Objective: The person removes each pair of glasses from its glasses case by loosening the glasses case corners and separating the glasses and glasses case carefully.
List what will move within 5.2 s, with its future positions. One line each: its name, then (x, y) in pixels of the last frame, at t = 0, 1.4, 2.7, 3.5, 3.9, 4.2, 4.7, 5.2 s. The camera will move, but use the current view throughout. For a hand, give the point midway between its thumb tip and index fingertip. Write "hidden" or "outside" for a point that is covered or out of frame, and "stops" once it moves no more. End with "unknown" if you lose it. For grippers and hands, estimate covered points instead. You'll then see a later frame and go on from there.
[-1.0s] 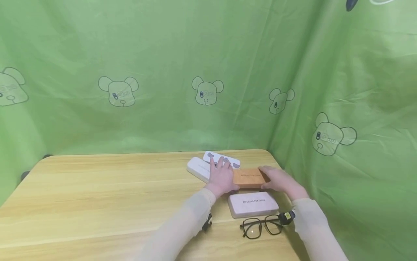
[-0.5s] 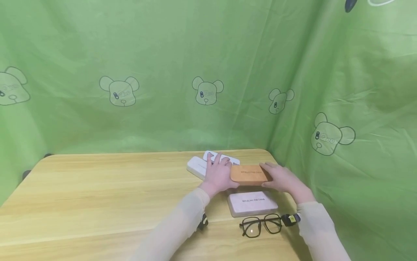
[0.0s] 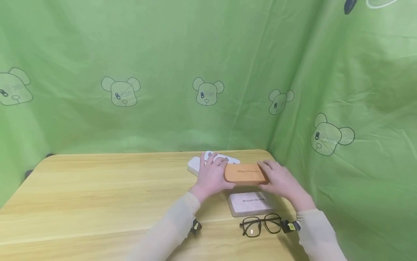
orange glasses case: (246, 174) (221, 184) (206, 203) stops
left hand: (241, 172) (216, 183) (200, 202) (201, 206) (200, 199) (199, 198) (200, 202) (202, 205)
right hand: (268, 172) (244, 183) (227, 200) (228, 202) (230, 194) (232, 183) (216, 192) (215, 205)

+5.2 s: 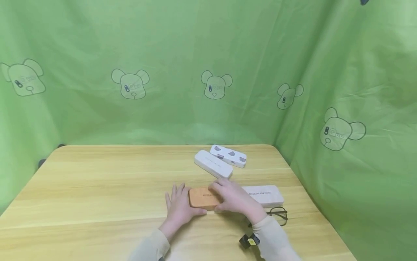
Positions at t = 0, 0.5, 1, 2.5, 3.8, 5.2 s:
right hand: (222, 198) (222, 197) (221, 195) (222, 181) (233, 177) (224, 195)

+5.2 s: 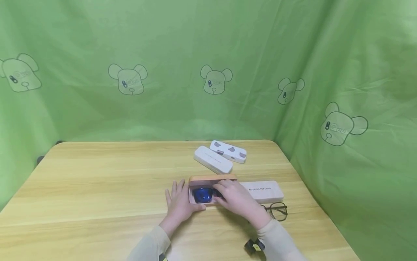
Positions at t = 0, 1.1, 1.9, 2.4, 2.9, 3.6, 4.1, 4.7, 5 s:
blue-lens sunglasses: (213, 194) (213, 195) (217, 194) (222, 193) (224, 194) (224, 206) (222, 214) (221, 217) (221, 217)
right hand: (223, 191) (225, 194) (228, 191) (232, 188) (235, 189) (235, 201) (234, 209) (233, 213) (233, 213)

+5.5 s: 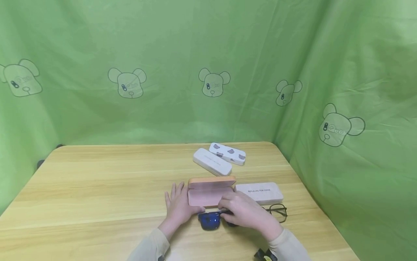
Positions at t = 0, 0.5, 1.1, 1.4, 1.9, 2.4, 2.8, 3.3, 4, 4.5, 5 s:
right hand: (231, 212) (230, 198) (229, 184) (229, 179) (228, 176) (228, 177) (227, 178) (227, 179) (226, 184) (227, 188) (227, 194)

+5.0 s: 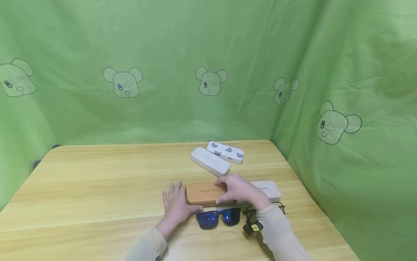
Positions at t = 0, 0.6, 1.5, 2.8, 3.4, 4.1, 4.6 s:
left hand: (205, 195) (205, 196) (204, 195) (199, 164) (209, 149) (215, 142) (215, 143)
right hand: (225, 192) (225, 195) (226, 194) (239, 162) (242, 150) (243, 153) (244, 158)

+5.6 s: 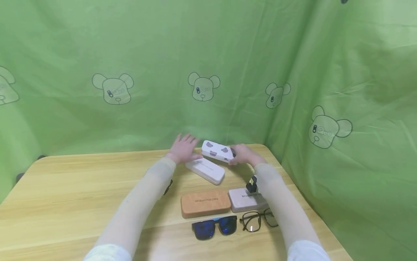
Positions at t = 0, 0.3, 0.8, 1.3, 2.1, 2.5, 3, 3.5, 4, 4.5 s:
white glasses case with purple pattern: (218, 152) (215, 152) (209, 154) (204, 154) (193, 155) (186, 159) (174, 167) (163, 176) (154, 188) (149, 198)
left hand: (211, 147) (212, 147) (209, 150) (204, 150) (192, 153) (184, 157) (172, 165) (160, 175) (150, 187) (146, 196)
right hand: (239, 155) (236, 155) (231, 156) (228, 155) (219, 155) (212, 159) (202, 165) (192, 174) (182, 185) (178, 194)

